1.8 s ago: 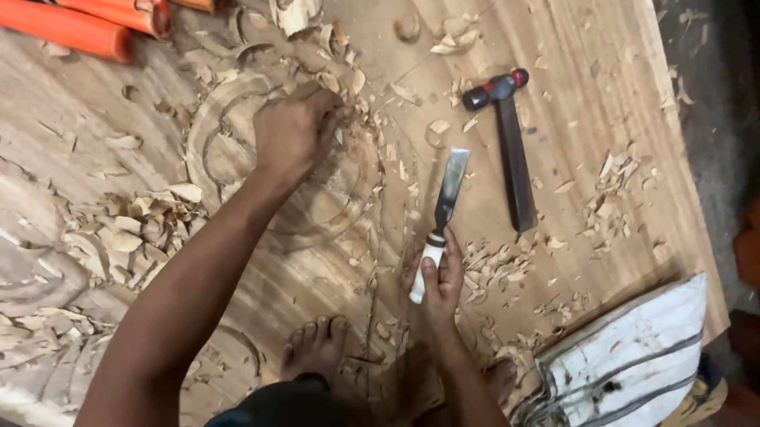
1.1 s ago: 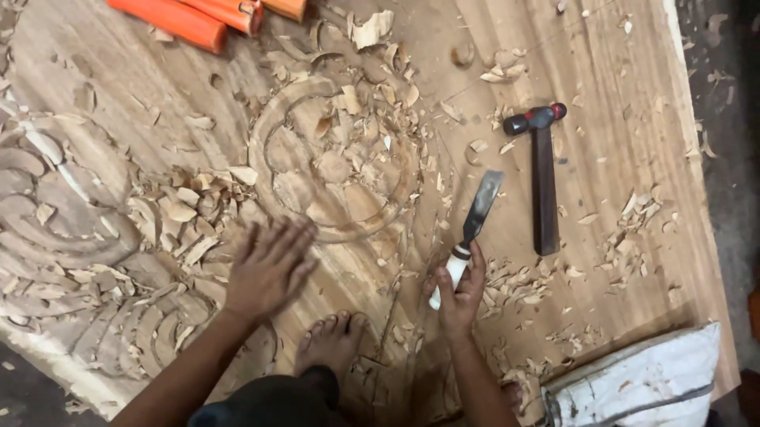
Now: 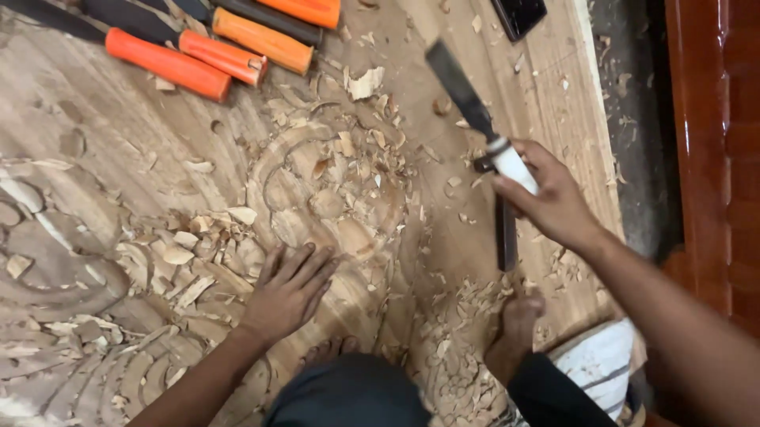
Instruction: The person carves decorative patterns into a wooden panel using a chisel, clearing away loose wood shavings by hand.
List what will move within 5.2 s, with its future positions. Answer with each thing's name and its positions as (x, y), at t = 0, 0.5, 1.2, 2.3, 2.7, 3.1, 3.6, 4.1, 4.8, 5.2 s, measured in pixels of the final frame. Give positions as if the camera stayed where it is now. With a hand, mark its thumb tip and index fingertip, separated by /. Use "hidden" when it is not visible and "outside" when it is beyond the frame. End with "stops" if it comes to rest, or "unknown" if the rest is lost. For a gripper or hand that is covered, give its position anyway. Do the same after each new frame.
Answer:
white-handled flat chisel: (486, 128) (548, 170) (518, 156) (453, 86) (462, 77) (437, 164) (354, 312) (341, 306) (338, 305) (331, 317)
left hand: (325, 287)/(333, 260) (324, 328)/(313, 294) (292, 394)/(250, 358) (333, 331)/(301, 313) (342, 305)/(319, 285) (369, 329)/(353, 304) (312, 312)/(325, 308) (310, 314)/(323, 307) (309, 307)/(318, 300) (298, 316)/(307, 310)
right hand: (495, 182)/(495, 149) (545, 212)/(562, 191) (519, 193)/(531, 170) (438, 142)/(449, 123) (443, 133)/(454, 118) (410, 212)/(415, 190) (390, 326)/(373, 296) (373, 311)/(355, 290) (369, 313)/(349, 294) (365, 330)/(347, 304)

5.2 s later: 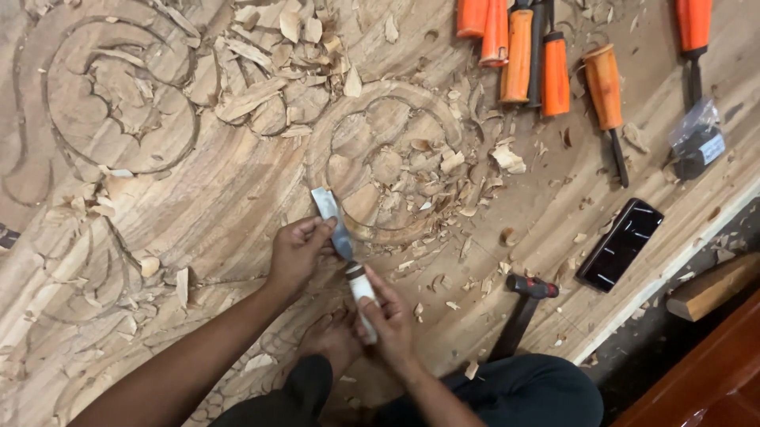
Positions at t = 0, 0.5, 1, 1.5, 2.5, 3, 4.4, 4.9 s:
white-handled flat chisel: (349, 260) (322, 257) (332, 243) (433, 265) (387, 268) (378, 274) (361, 278) (368, 276)
left hand: (331, 226)/(339, 231) (307, 219)/(316, 220) (311, 209)/(320, 215) (308, 191)/(298, 180) (348, 242)/(351, 252) (341, 240)/(349, 243) (336, 243)/(344, 250) (337, 248)/(341, 258)
right hand: (362, 301)/(366, 267) (324, 302)/(337, 268) (344, 294)/(352, 266) (439, 315)/(448, 281) (414, 298)/(405, 271) (400, 306)/(395, 277) (381, 320)/(383, 289) (395, 310)/(389, 281)

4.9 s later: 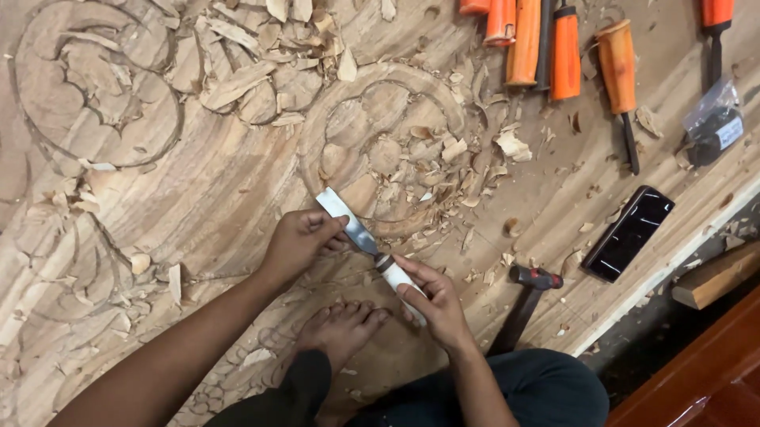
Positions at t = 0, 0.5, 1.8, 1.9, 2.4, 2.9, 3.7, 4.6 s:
white-handled flat chisel: (375, 253) (368, 254) (377, 258) (383, 264) (390, 265) (363, 259) (379, 270) (362, 254)
left hand: (342, 222)/(347, 233) (339, 220)/(343, 228) (346, 223)/(347, 232) (351, 227)/(353, 233) (359, 231)/(360, 239) (335, 227)/(339, 232) (347, 234)/(349, 243) (337, 216)/(342, 219)
right hand: (402, 290)/(397, 259) (392, 291)/(387, 259) (401, 300)/(398, 268) (405, 301)/(403, 269) (415, 303)/(410, 270) (378, 297)/(379, 264) (403, 308)/(398, 274) (379, 292)/(382, 259)

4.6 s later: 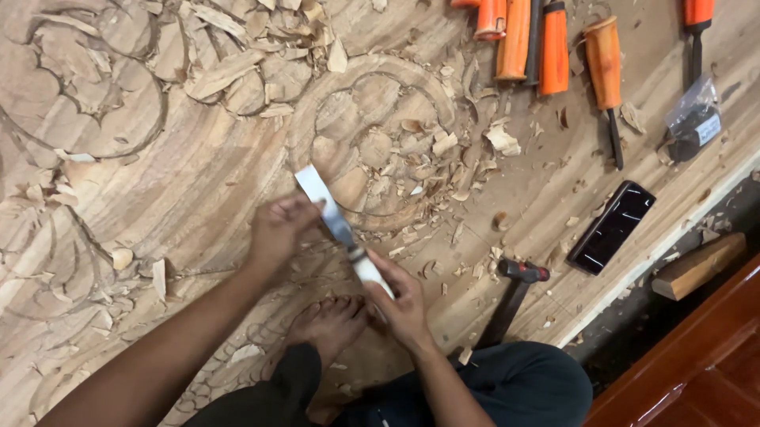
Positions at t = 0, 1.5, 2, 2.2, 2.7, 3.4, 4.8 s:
white-handled flat chisel: (349, 243) (362, 248) (337, 225) (350, 252) (362, 252) (344, 244) (297, 238)
left hand: (322, 206)/(327, 209) (331, 207)/(332, 214) (296, 164)/(304, 170) (315, 211)/(317, 219) (331, 211)/(332, 221) (331, 211)/(335, 219) (274, 209)/(290, 200)
right hand: (368, 280)/(369, 248) (382, 287)/(379, 253) (353, 283)/(360, 247) (371, 289)/(371, 255) (382, 287)/(378, 254) (354, 282)/(360, 248) (271, 274)/(285, 246)

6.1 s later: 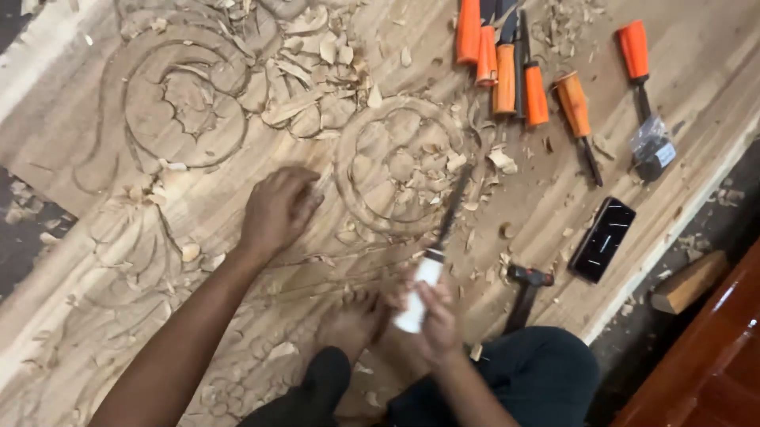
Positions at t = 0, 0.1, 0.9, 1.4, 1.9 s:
white-handled flat chisel: (437, 247) (456, 254) (418, 252) (411, 257) (394, 276)
left hand: (319, 203)/(316, 176) (329, 203)/(329, 178) (320, 85)/(315, 95) (353, 188)/(345, 185) (358, 248)/(366, 248)
right hand: (420, 286)/(418, 273) (443, 291)/(445, 264) (410, 290)/(419, 252) (396, 296)/(402, 271) (400, 316)/(408, 278)

